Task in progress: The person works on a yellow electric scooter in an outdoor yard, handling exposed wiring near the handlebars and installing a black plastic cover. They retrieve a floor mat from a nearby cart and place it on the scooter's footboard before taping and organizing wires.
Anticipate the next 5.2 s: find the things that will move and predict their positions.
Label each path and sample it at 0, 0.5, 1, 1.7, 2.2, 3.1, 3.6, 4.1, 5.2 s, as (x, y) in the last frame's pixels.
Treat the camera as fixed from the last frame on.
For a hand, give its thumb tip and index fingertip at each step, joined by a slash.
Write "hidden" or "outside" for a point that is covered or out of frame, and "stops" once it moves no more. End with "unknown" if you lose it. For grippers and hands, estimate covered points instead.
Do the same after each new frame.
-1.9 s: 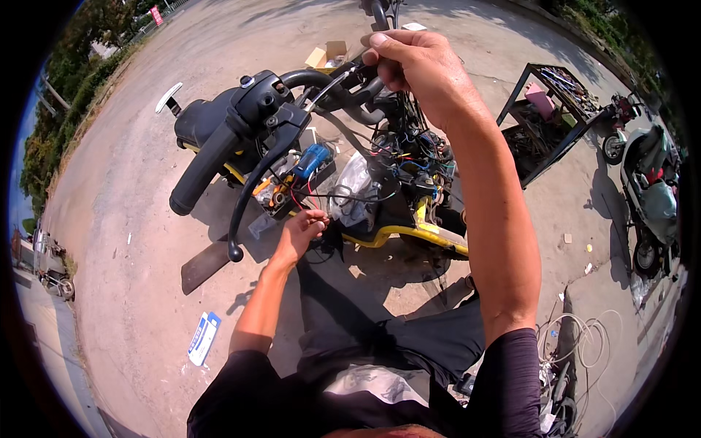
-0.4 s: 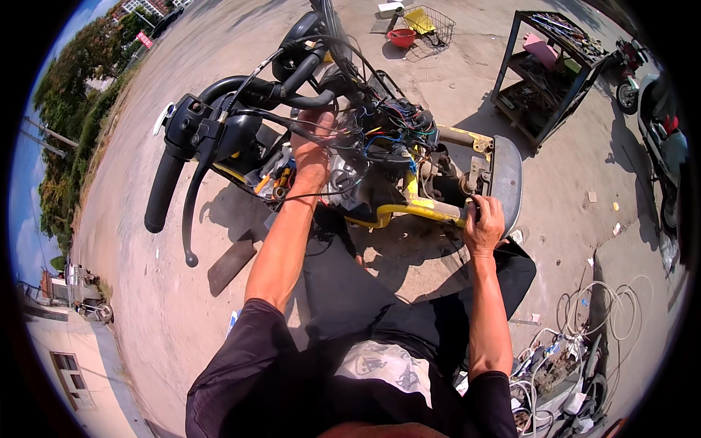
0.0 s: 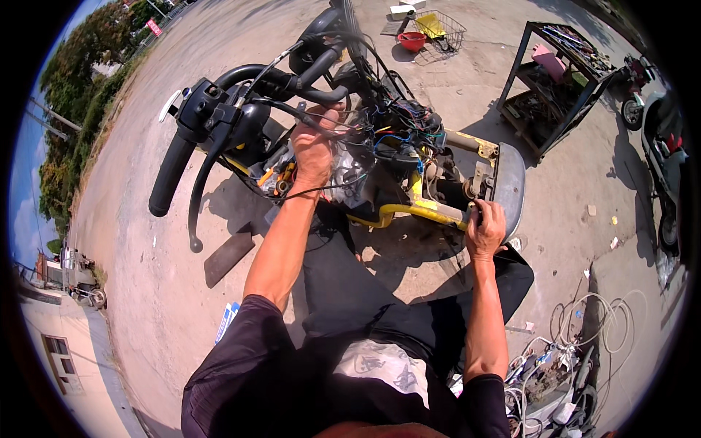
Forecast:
left hand: (332, 114)/(332, 105) (341, 155)/(333, 137) (341, 158)/(327, 136) (349, 165)/(333, 143) (326, 186)/(320, 162) (369, 204)/(328, 166) (396, 244)/(392, 200) (395, 177)/(403, 147) (411, 179)/(407, 139)
right hand: (477, 210)/(478, 202) (476, 208)/(478, 200) (475, 209)/(478, 200) (474, 211)/(476, 203) (474, 210)/(477, 201) (477, 220)/(480, 208) (469, 218)/(471, 209) (500, 241)/(499, 237) (579, 377)/(575, 380)

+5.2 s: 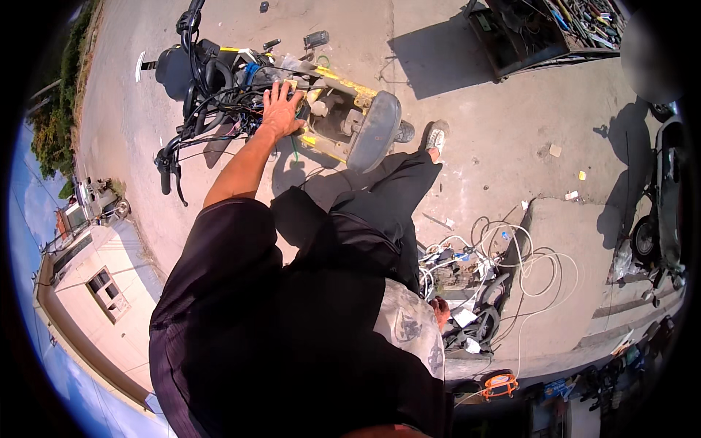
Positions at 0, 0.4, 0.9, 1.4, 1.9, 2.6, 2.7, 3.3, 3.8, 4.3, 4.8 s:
left hand: (301, 124)/(301, 92) (302, 119)/(290, 102) (322, 128)/(315, 111) (433, 234)/(430, 233) (355, 42)/(354, 47) outside outside outside outside outside outside
right hand: (434, 298)/(434, 297) (514, 273)/(511, 273) (574, 213)/(571, 210) (580, 103)/(576, 99) (552, 39)/(551, 26) outside outside outside outside outside outside

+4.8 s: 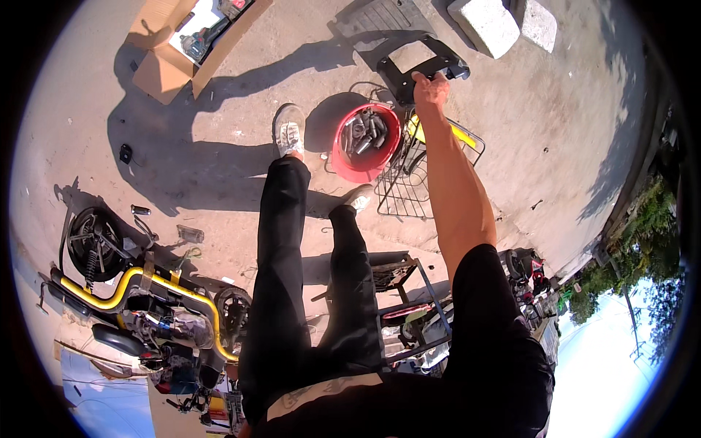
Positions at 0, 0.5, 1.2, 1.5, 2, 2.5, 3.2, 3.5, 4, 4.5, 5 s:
black plastic footboard cover: (402, 49) (261, 309) (295, 396) (283, 402) (278, 403) (277, 402) (244, 388) (230, 375) (222, 356) (222, 363) (223, 365)
left hand: (266, 351)/(260, 347) (291, 322)/(286, 313) (294, 364)/(292, 347) (293, 380)/(289, 361) (299, 378)/(301, 377) (305, 378)/(306, 377) (268, 368)/(271, 369) (252, 358)/(258, 360) (246, 340)/(248, 334) (246, 346)/(249, 344) (247, 349)/(249, 349)
right hand: (413, 74)/(420, 75) (339, 299)/(342, 280) outside/(311, 435) (282, 433)/(285, 430) (268, 426)/(259, 415) (267, 419)/(261, 415) (233, 400)/(230, 397) (217, 384)/(216, 380) (217, 370)/(214, 365) (217, 375)/(210, 372) (217, 374)/(212, 372)

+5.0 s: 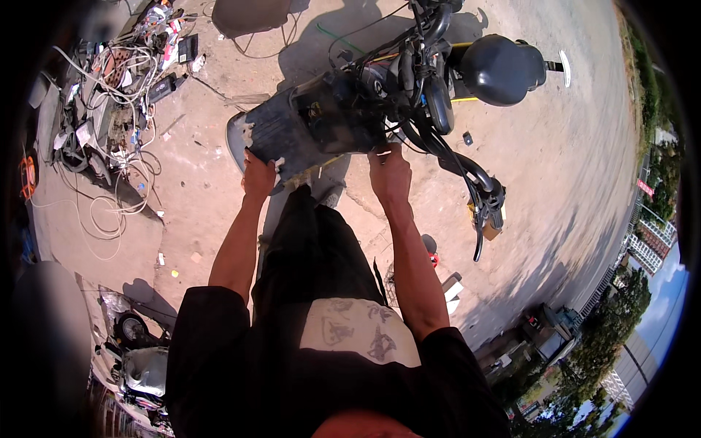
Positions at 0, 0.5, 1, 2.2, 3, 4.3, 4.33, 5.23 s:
left hand: (272, 161)/(243, 149) (238, 230)/(240, 233) (220, 260)/(223, 261) (132, 197)/(134, 199) (182, 68)/(190, 62) (283, 26)/(281, 24) (296, 29)/(295, 28) (375, 82)/(381, 84)
right hand: (373, 153)/(384, 151) (367, 214)/(376, 205) (369, 268)/(369, 273) (252, 221)/(253, 221) (208, 170)/(217, 161) (175, 59)/(184, 55) (180, 59)/(189, 55) (210, 75)/(215, 78)

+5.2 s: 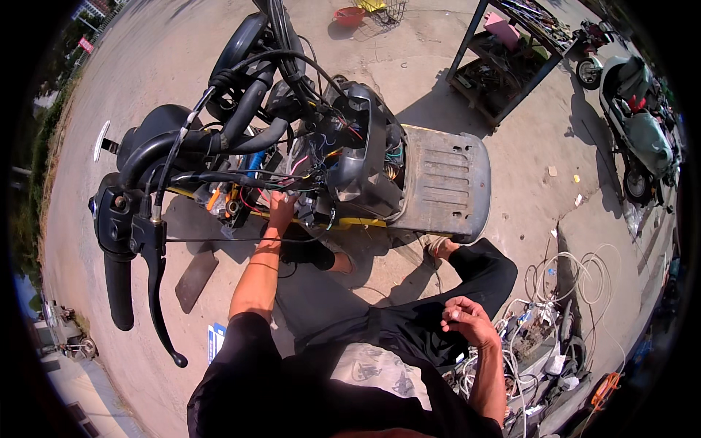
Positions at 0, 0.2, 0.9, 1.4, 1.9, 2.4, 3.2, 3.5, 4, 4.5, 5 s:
black plastic ring collar: hidden hidden hidden hidden hidden (321, 268) (355, 242) (362, 183) (345, 128) (358, 122) (344, 128)
left hand: (292, 198)/(288, 193) (288, 205)/(285, 201) (286, 228)/(282, 225) (286, 215)/(281, 212) (279, 227)/(275, 221) (299, 272)/(302, 256) (321, 251)/(321, 219) (333, 220)/(329, 194) (346, 171)/(341, 140) (354, 155)/(350, 128) (335, 157)/(330, 144)
right hand: (452, 311)/(447, 304) (472, 289)/(461, 282) (487, 265)/(466, 262) (485, 261)/(465, 255) (478, 256)/(461, 248) (447, 271)/(439, 257) (373, 260)/(382, 210) (374, 209)/(392, 148) (351, 141)/(364, 104) (368, 142)/(378, 118) (350, 141)/(380, 113)

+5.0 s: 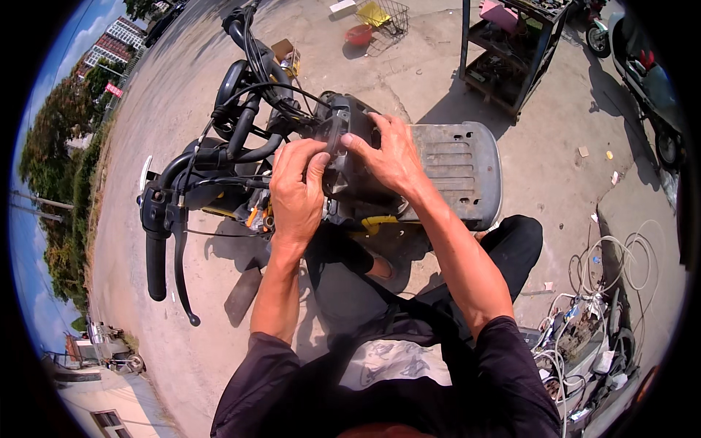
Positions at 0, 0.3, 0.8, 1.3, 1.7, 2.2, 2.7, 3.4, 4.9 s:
black plastic ring collar: (336, 131) (334, 127) (340, 127) (339, 124) (337, 126) (338, 125) (353, 127) (362, 129) (344, 137)
left hand: (327, 155)/(322, 146) (324, 152)/(320, 142) (330, 146)/(326, 136) (332, 151)/(329, 139) (329, 146)/(326, 134) (336, 156)/(333, 144) (320, 210)/(313, 203) (312, 160)/(314, 146) (307, 143)/(303, 133)
right hand: (345, 142)/(375, 115) (339, 143)/(373, 111) (348, 143)/(365, 109) (347, 145)/(369, 112) (345, 147)/(370, 114) (364, 118)/(365, 98) (373, 112)/(375, 104) (381, 117)/(372, 105) (357, 129)/(361, 113)

